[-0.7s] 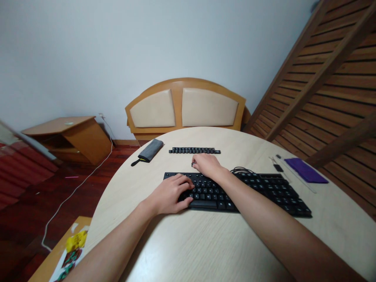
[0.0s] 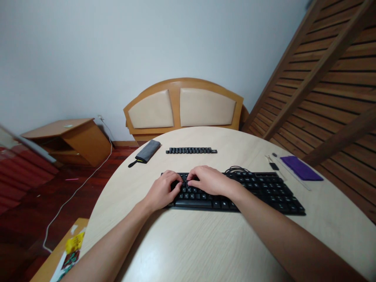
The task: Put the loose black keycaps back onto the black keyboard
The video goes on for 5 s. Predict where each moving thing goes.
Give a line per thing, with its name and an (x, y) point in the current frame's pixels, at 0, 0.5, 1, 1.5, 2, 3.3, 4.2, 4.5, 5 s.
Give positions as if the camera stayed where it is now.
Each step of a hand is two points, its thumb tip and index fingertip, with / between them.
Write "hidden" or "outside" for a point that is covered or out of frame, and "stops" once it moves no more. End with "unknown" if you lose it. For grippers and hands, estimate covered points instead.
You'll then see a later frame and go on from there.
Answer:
black keyboard: (228, 191) (228, 191) (228, 191) (226, 192) (226, 192) (209, 192) stops
black keycap: (215, 151) (215, 151) (215, 151) (215, 151) (215, 151) (215, 151) (213, 153) (215, 158) (214, 163)
left hand: (181, 183)/(182, 185) (182, 184)/(184, 184) (186, 186)/(190, 182) (185, 188)/(187, 188) (185, 187)/(186, 190) (196, 198)/(197, 179) unknown
right hand: (188, 183)/(188, 183) (189, 184)/(189, 182) (199, 199)/(195, 178) (203, 214)/(194, 181) (202, 215)/(192, 180) (203, 175)/(200, 161) (215, 161)/(213, 157) (219, 160)/(216, 160) (218, 164)/(211, 163)

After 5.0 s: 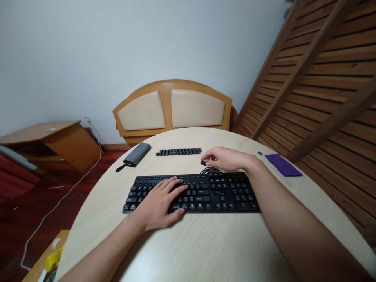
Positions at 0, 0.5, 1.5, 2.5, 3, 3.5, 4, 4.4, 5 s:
black keycap: (203, 163) (199, 174) (197, 178) (199, 178) (200, 178) (200, 178) (199, 178) hidden hidden
left hand: (184, 210)/(189, 187) (190, 184)/(192, 179) (194, 179)/(196, 180) (197, 181)/(196, 184) (197, 181)/(198, 183) stops
right hand: (206, 164)/(200, 163) (204, 175)/(197, 174) (204, 183)/(198, 181) (206, 180)/(205, 180) (206, 182)/(205, 180) (207, 180)/(205, 178) (206, 176)/(205, 178) (205, 159)/(203, 154) (199, 159)/(199, 151)

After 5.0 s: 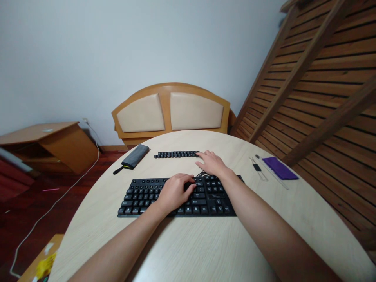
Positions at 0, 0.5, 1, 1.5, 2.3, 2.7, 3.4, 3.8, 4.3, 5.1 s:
black keycap: (197, 155) (199, 162) (190, 173) (193, 179) (194, 181) (194, 181) (192, 180) (192, 180) (191, 180) hidden
left hand: (194, 185)/(196, 184) (189, 180)/(191, 177) (188, 176)/(190, 173) (188, 178)/(192, 176) (190, 184)/(193, 184) (189, 186)/(193, 184) (191, 186)/(192, 185) (191, 185)/(192, 185) (191, 186)/(192, 187) (193, 192)/(189, 176)
right hand: (197, 163)/(197, 154) (201, 163)/(199, 161) (191, 175)/(190, 171) (202, 184)/(196, 179) (203, 184)/(200, 184) (203, 184)/(200, 184) (196, 182)/(196, 184) (194, 182)/(196, 184) (195, 182)/(197, 184) (200, 183)/(202, 180)

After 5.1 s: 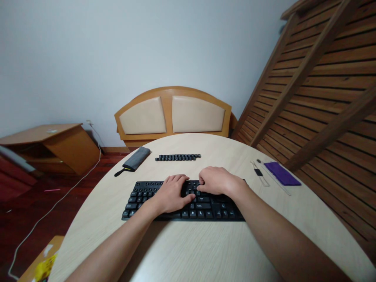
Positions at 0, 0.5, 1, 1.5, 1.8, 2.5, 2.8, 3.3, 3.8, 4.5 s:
black keyboard: (190, 200) (194, 198) (200, 197) stops
black keycap: (194, 159) (194, 159) (194, 159) (194, 158) (194, 159) (196, 181) (197, 183) stops
left hand: (193, 195)/(189, 179) (195, 207)/(187, 177) (193, 178)/(191, 171) (192, 161)/(193, 158) (193, 161)/(195, 159) (194, 184)/(196, 181) (195, 187)/(199, 184) (196, 187)/(198, 183) (196, 187)/(198, 186) (196, 187)/(198, 188)
right hand: (200, 187)/(202, 184) (193, 208)/(195, 181) (204, 204)/(201, 180) (205, 202)/(203, 180) unknown

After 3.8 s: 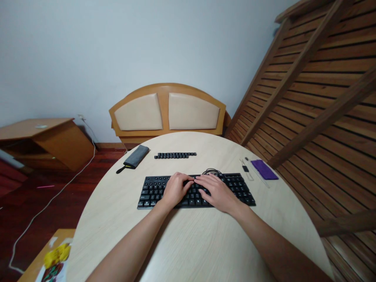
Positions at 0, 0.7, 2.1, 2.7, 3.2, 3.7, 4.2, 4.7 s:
black keycap: (187, 157) (187, 157) (187, 157) (187, 157) (187, 157) (189, 159) (191, 177) (190, 178)
left hand: (192, 182)/(194, 181) (192, 182)/(194, 183) (192, 182)/(193, 183) (191, 177)/(191, 178) (186, 159)/(187, 155) (188, 160)/(189, 160) (190, 180)/(192, 178) (189, 180)/(190, 178)

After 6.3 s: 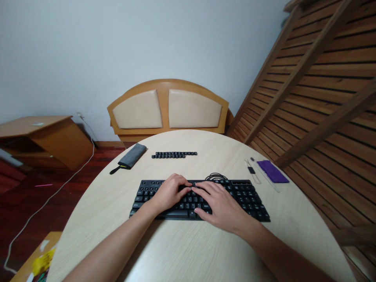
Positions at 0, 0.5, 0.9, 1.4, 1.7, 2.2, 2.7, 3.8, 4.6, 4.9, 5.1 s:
black keyboard: (197, 199) (198, 199) (198, 199) (198, 199) (198, 199) (198, 199) (198, 199) (198, 199) (199, 201) (202, 209) (204, 214)
black keycap: (184, 157) (184, 157) (184, 157) (184, 157) (184, 157) (184, 157) (184, 156) (184, 185) (186, 187) (190, 193) (191, 197)
left hand: (190, 188)/(193, 188) (190, 189)/(193, 188) (189, 188)/(192, 189) (189, 189)/(191, 188) (189, 188)/(191, 187) (181, 163)/(182, 160) (182, 158)/(184, 155) (183, 188)/(186, 184) (185, 190)/(189, 188) (186, 195)/(192, 193) (188, 201)/(196, 198)
right hand: (197, 209)/(191, 189) (197, 210)/(189, 190) (197, 209)/(191, 189) (196, 210)/(190, 190) (197, 209)/(191, 190) (198, 210)/(191, 190) (197, 210)/(191, 191) (199, 209)/(191, 191) (199, 211)/(191, 192) (199, 214)/(195, 199) (199, 214)/(197, 204)

